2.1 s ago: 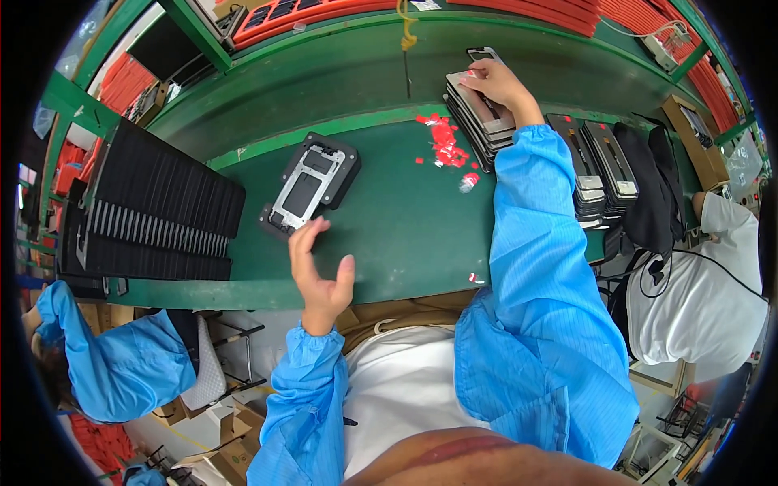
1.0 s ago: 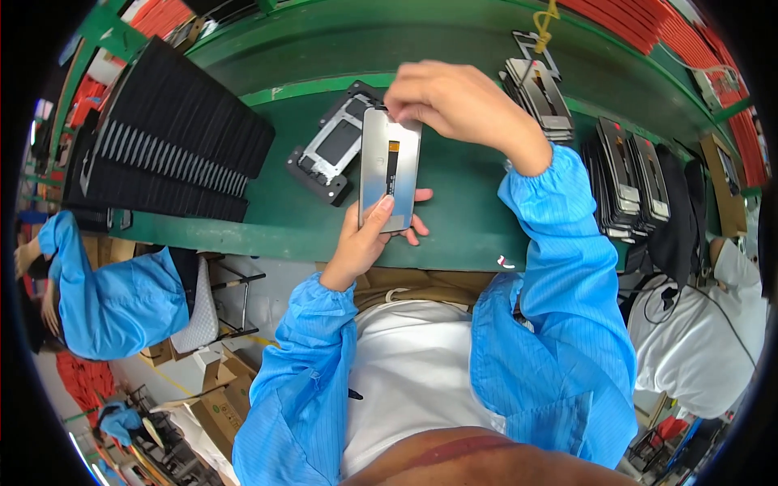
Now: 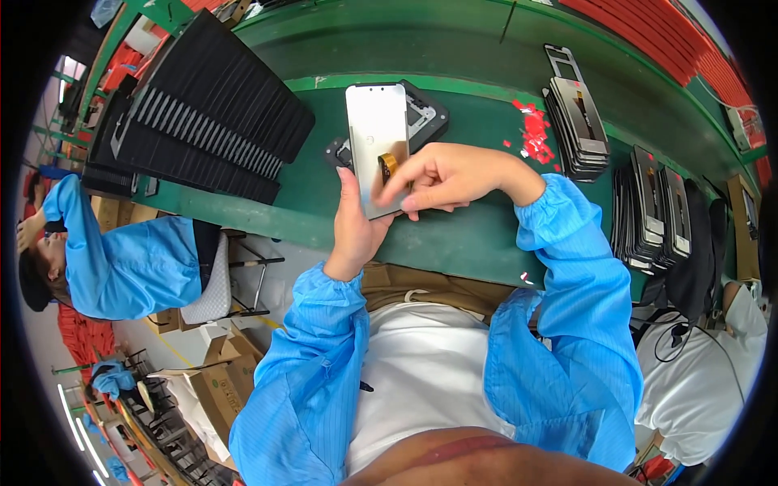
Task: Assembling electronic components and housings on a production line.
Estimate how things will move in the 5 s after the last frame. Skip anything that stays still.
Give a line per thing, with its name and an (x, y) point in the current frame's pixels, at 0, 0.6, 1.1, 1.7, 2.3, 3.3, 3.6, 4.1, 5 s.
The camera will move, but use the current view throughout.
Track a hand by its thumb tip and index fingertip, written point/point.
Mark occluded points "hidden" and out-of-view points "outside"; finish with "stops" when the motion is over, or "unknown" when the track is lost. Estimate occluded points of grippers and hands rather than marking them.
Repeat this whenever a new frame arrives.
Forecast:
phone screen with silver back: (378, 148) (374, 118) (370, 119) (372, 122) (389, 117) (387, 128) (388, 129) (385, 137) (371, 123)
black fixture plate: (416, 122) (416, 122) (416, 122) (416, 122) (416, 122) (395, 125) (392, 125) (380, 134) (364, 133)
pick tool on yellow cord: (564, 74) (564, 74) (564, 74) (564, 74) (564, 74) (564, 74) (564, 74) (564, 74) (408, 136)
left hand: (337, 168)/(386, 148) (375, 144)/(337, 99) (375, 137)/(338, 100) (374, 140)/(337, 104) (396, 135)/(360, 94) (391, 152)/(358, 113) (392, 152)/(360, 113) (355, 178)/(342, 147) (362, 168)/(349, 132)
right hand: (405, 198)/(379, 190) (438, 82)/(423, 70) (440, 77)/(421, 77) (439, 77)/(420, 79) (427, 92)/(418, 80) (423, 111)/(417, 90) (426, 112)/(417, 92) (429, 116)/(405, 97) (415, 119)/(408, 154)

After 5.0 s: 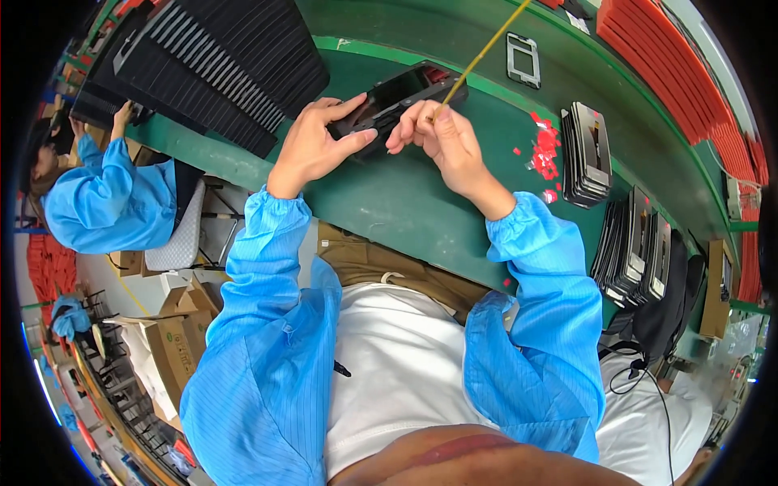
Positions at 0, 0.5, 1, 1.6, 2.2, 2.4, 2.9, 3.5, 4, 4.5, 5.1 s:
phone screen with silver back: (592, 143) (592, 143) (592, 143) (592, 143) (592, 143) (592, 143) (592, 143) (592, 137) (441, 134) (452, 152) (407, 116)
silver phone frame: (523, 60) (523, 60) (523, 60) (503, 57) (399, 113) (389, 120) (482, 104) stops
black fixture plate: (391, 104) (383, 94) (112, 28) outside (141, 5) hidden hidden hidden hidden hidden hidden
pick tool on yellow cord: (430, 119) (419, 147) (475, 45) (546, 57) stops
left hand: (369, 139)/(364, 100) (359, 137)/(354, 87) (133, 50)/(136, 16) (126, 56)/(130, 18) (127, 45)/(130, 12) (128, 44)/(129, 11) (300, 145)/(236, 102) (423, 159)/(402, 91) (438, 168)/(459, 151) (443, 185)/(460, 172) (364, 122)/(417, 114)
right hand: (443, 104)/(423, 137) (411, 147)/(417, 167) (521, 23)/(470, 55) (506, 50)/(507, 44) (418, 106)/(432, 103) (413, 114)/(427, 111) (486, 91)/(493, 84) (595, 95)/(603, 89) (471, 92)/(457, 83) (527, 95)/(531, 86) (443, 104)/(421, 101)

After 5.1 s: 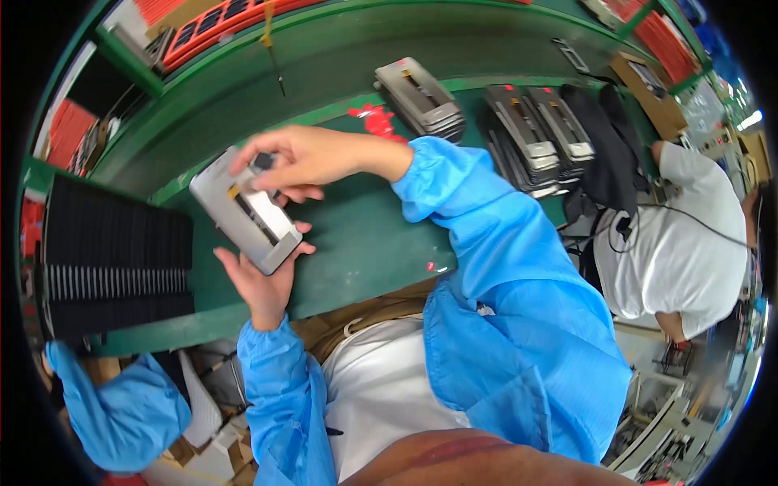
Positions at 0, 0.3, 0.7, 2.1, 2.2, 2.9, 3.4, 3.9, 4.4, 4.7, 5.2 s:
phone screen with silver back: (247, 213) (248, 206) (234, 195) (267, 183) (267, 182) (266, 185) (255, 189) (253, 180) (264, 187) (195, 203) hidden
black fixture plate: (264, 212) (264, 212) (264, 212) (275, 184) (274, 184) (270, 191) (260, 193) (259, 182) (270, 186) (200, 208) (38, 258)
pick tool on yellow cord: (277, 73) (277, 73) (277, 73) (277, 73) (277, 73) (277, 73) (257, 155) (274, 190) (280, 202) (294, 224) (291, 213)
left hand: (224, 243)/(260, 198) (218, 236)/(261, 189) (252, 221)/(225, 186) (270, 207)/(237, 162) (271, 209)/(238, 164) (256, 231)/(234, 207) (260, 227)/(234, 195) (257, 222)/(232, 198) (271, 227)/(240, 199) (212, 256)/(173, 205) (48, 302)/(38, 278)
right hand: (258, 186)/(247, 193) (298, 228)/(284, 238) (300, 109)/(288, 102) (291, 152)/(280, 131) (291, 152)/(280, 132) (300, 135)/(280, 127) (266, 119)/(281, 162) (278, 176)/(305, 188) (268, 193)/(303, 208) (270, 213)/(310, 223) (267, 204)/(305, 218)

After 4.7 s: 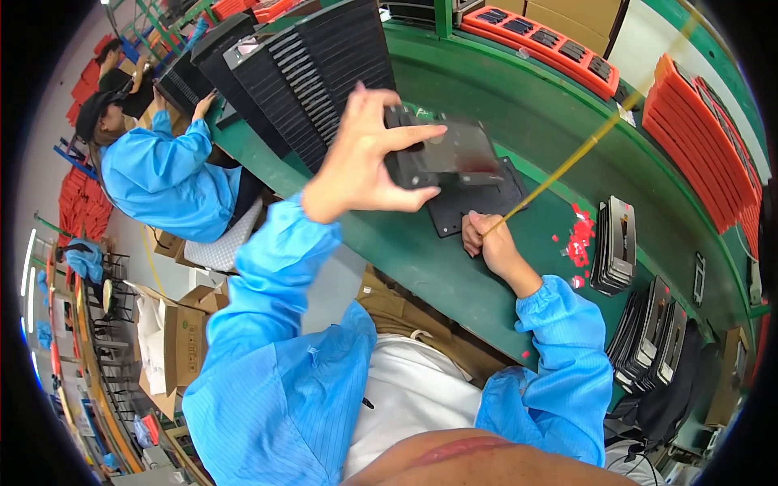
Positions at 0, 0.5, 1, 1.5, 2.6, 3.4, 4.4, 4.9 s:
phone screen with silver back: (446, 146) hidden hidden hidden (327, 21) (327, 21) (327, 21) hidden
black fixture plate: (446, 153) (286, 12) (277, 13) hidden (329, 29) (329, 29) (329, 29) hidden
pick tool on yellow cord: (484, 234) (488, 225) (488, 224) (538, 189) (608, 134) stops
black weight slab: hidden hidden hidden hidden (198, 41) (223, 36) (251, 25) (318, 6)
left hand: (420, 190)/(435, 129) (241, 47)/(251, 24) (245, 44)/(250, 21) (308, 134)/(265, 105) (264, 143)/(273, 140) (221, 26)/(208, 51) (217, 20)/(227, 29) outside/(275, 10)
right hand: (471, 208)/(484, 243) (475, 200)/(484, 236) (478, 198)/(486, 235) (558, 166)/(537, 203) (406, 182)/(437, 144) (393, 190)/(426, 149) (388, 188)/(419, 147) (384, 184)/(413, 142)

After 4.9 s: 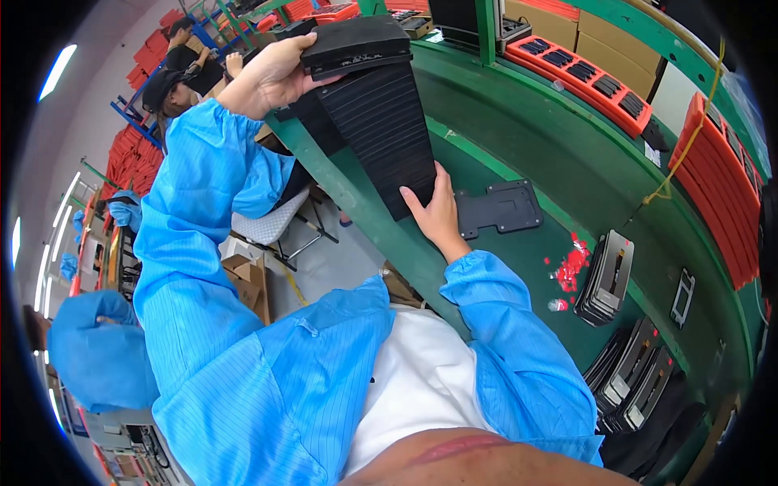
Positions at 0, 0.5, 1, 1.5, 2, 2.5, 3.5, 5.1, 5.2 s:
tall stack of black fixtures: (379, 136) (379, 136) (379, 136) (384, 119) (379, 121) (345, 108) (310, 93) (353, 140) (350, 138)
black weight slab: (356, 45) (352, 46) (352, 47) (352, 47) (356, 44) (320, 49) (287, 47) (338, 78) (342, 76)
stack of black fixtures: (314, 122) (314, 122) (314, 122) (318, 96) (314, 94) (314, 103) (284, 85) (279, 60) (278, 64)
left hand: (314, 31)/(327, 40) (303, 38)/(318, 50) (179, 19)/(207, 12) (329, 110)/(306, 108) (338, 118)/(314, 122) (305, 129)/(303, 126) (309, 124)/(292, 118) (312, 116)/(292, 109) (305, 120)/(284, 115)
right hand: (404, 190)/(435, 159) (403, 189)/(434, 158) (404, 188)/(434, 159) (389, 206)/(449, 160) (405, 209)/(465, 163) (384, 202)/(441, 151) (362, 184)/(399, 127) (357, 94)/(358, 90) (366, 102)/(367, 99)

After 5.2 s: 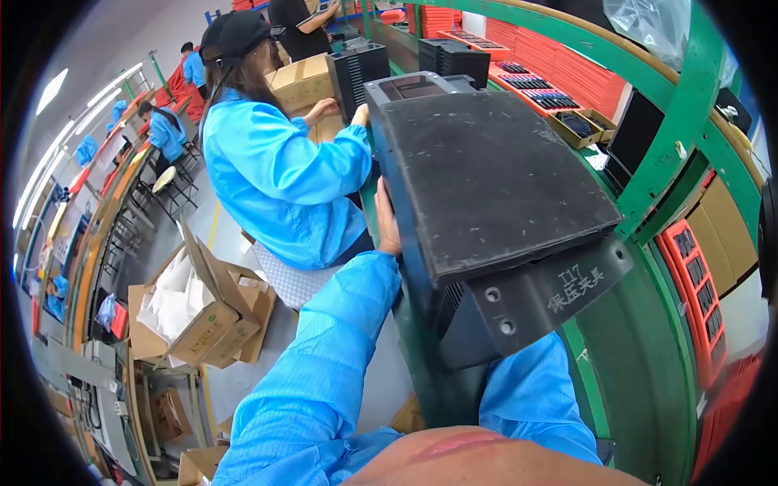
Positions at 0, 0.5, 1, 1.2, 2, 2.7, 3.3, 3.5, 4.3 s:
black fixture plate: (575, 466) (575, 466) (575, 466) (575, 466) (575, 466) (575, 466) (566, 470) (560, 478) outside
tall stack of black fixtures: (468, 292) (480, 260) (489, 264) (489, 264) (458, 216) (451, 181) (484, 270) stops
black weight slab: (492, 176) (513, 155) (520, 136) (520, 136) (435, 94) (434, 64) (501, 156) stops
stack of black fixtures: (407, 95) (404, 132) (401, 132) (425, 127) hidden hidden hidden hidden hidden
stack of empty black fixtures: (453, 61) (453, 61) (453, 61) (476, 94) (555, 272) (593, 390) (589, 401) (588, 402) (583, 414)
left hand: (407, 199)/(381, 175) (405, 199)/(379, 175) (407, 192)/(379, 170) (420, 187)/(402, 169) (389, 173)/(393, 163) (383, 166)/(396, 158) (455, 415)/(466, 369) (549, 411)/(574, 330) (541, 455)/(547, 391)
right hand: (486, 205)/(487, 197) (518, 238)/(520, 227) (514, 274)/(520, 259) (524, 285)/(546, 265) (508, 350)/(599, 329) (539, 463)/(624, 423) (594, 456)/(613, 444) (596, 463)/(606, 458) outside

